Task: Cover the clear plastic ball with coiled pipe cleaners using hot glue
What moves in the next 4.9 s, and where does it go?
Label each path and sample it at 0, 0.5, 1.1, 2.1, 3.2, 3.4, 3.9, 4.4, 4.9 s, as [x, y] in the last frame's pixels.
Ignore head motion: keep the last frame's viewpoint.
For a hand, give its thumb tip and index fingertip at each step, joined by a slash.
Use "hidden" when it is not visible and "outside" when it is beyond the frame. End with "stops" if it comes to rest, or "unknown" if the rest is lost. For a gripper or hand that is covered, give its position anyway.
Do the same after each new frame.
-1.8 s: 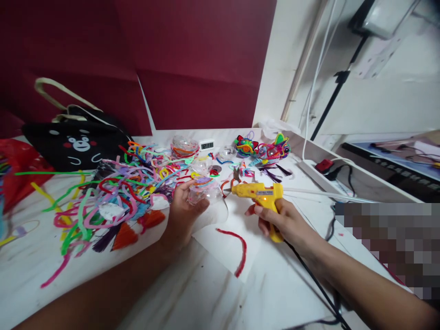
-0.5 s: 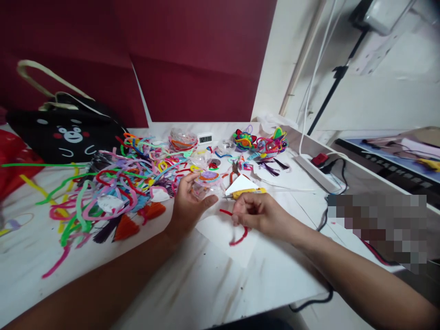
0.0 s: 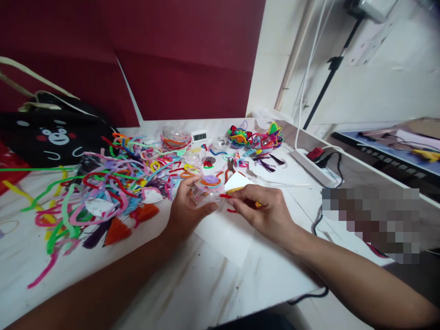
clear plastic ball with coiled pipe cleaners: [207, 191] [212, 194] [212, 196] [212, 195] [216, 199] stops
red pipe cleaner: [228, 197] [222, 199] [221, 202] [223, 206] [222, 204] [222, 205] [222, 207] stops
left hand: [221, 203]/[201, 179] [224, 209]/[206, 182] [223, 206]/[207, 184] [220, 198]/[207, 181] [220, 201]/[211, 183] [219, 201]/[211, 182] [218, 201]/[212, 183] [217, 201]/[218, 187] [216, 202]/[219, 185]
right hand: [229, 200]/[227, 206] [229, 201]/[230, 215] [227, 204]/[230, 219] [224, 208]/[222, 213] [217, 209]/[231, 212] [217, 207]/[232, 211] [218, 210]/[234, 208] stops

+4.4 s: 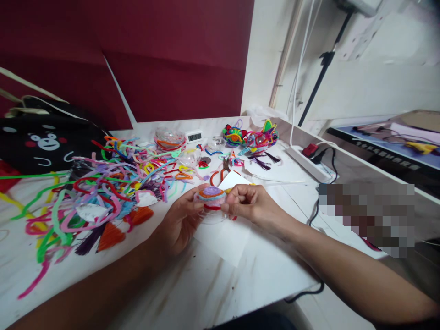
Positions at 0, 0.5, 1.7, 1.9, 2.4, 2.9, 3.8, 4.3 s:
left hand: [209, 202]/[211, 188] [208, 203]/[212, 186] [203, 202]/[211, 186] [201, 199]/[211, 184] [216, 209]/[212, 190] [212, 204]/[212, 189] [215, 206]/[217, 194] [205, 201]/[212, 195]
right hand: [212, 213]/[228, 208] [211, 214]/[229, 210] [211, 217]/[231, 206] [211, 218]/[231, 205] [208, 223]/[230, 209] [213, 222]/[229, 210] [213, 218]/[231, 212] [215, 216]/[230, 205]

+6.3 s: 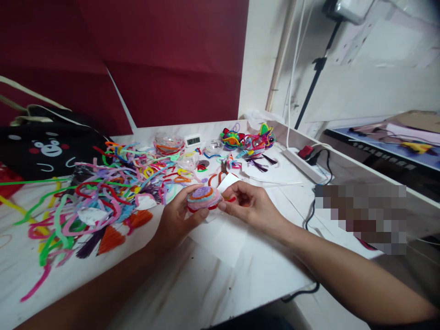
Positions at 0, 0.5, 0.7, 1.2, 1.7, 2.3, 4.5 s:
yellow hot glue gun: [232, 198] [232, 198] [232, 198] [232, 198] [232, 198] [232, 198] [249, 182]
red pipe cleaner: [213, 207] [214, 206] [214, 206] [212, 204] [213, 203] [215, 207] [206, 195]
left hand: [210, 206]/[203, 188] [210, 206]/[204, 189] [210, 207]/[204, 188] [208, 205]/[204, 188] [208, 206]/[204, 188] [206, 211]/[205, 190] [187, 199]/[206, 190]
right hand: [210, 210]/[223, 201] [221, 198]/[226, 205] [224, 199]/[227, 206] [226, 196]/[228, 202] [227, 196]/[230, 203] [225, 197]/[232, 204] [256, 192]/[258, 192]

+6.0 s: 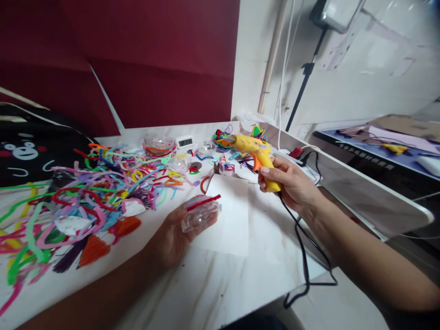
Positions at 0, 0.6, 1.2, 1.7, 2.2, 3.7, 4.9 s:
clear plastic ball with coiled pipe cleaners: [200, 214] [201, 216] [197, 209] [193, 206] [192, 207] [193, 207] [199, 210]
yellow hot glue gun: [258, 152] [249, 174] [257, 170] [263, 186] [261, 192] [262, 206] [259, 220]
red pipe cleaner: [203, 203] [206, 208] [203, 204] [208, 208] [208, 208] [211, 216] [207, 221]
left hand: [189, 207]/[204, 202] [189, 211]/[205, 204] [186, 212]/[198, 196] [193, 214]/[191, 190] [193, 216]/[191, 192] [195, 217]/[195, 195] [204, 220]/[203, 200]
right hand: [254, 172]/[263, 171] [250, 170]/[247, 183] [253, 187]/[257, 178] [260, 198]/[261, 187] [257, 202]/[253, 204] [254, 222]/[248, 222] [251, 237]/[245, 228]

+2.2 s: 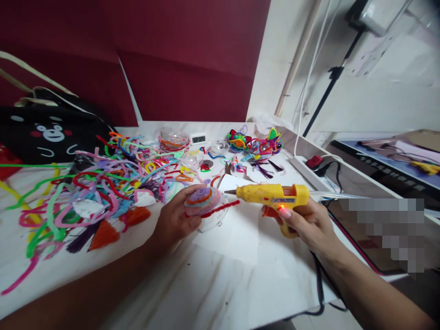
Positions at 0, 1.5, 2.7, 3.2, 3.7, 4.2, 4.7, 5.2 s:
yellow hot glue gun: [278, 198] [279, 213] [274, 227] [275, 228] [277, 224] [275, 225] [274, 226] [278, 222]
red pipe cleaner: [220, 208] [223, 216] [218, 221] [218, 219] [215, 217] stops
left hand: [205, 215]/[204, 189] [207, 216]/[208, 193] [216, 219]/[215, 198] [216, 217]/[214, 197] [213, 216]/[213, 197] [215, 216]/[213, 197] [216, 215]/[214, 197] [213, 213]/[212, 196]
right hand: [276, 208]/[268, 209] [271, 229]/[264, 228] [265, 245]/[260, 234] [267, 245]/[261, 234] [270, 243]/[265, 233] [269, 244]/[264, 232] [268, 244]/[262, 231] [268, 243]/[266, 232]

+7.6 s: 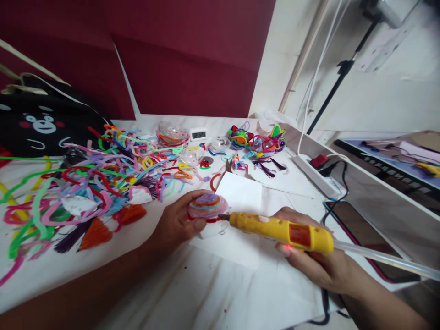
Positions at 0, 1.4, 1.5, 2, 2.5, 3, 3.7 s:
yellow hot glue gun: [286, 232] [284, 230] [284, 232] [279, 238] [282, 237] [285, 232] [288, 225]
right hand: [279, 257]/[272, 226] [277, 256]/[268, 227] [277, 256]/[267, 227] [271, 262]/[260, 225] [273, 260]/[263, 226] [276, 256]/[269, 226] [277, 249]/[269, 224]

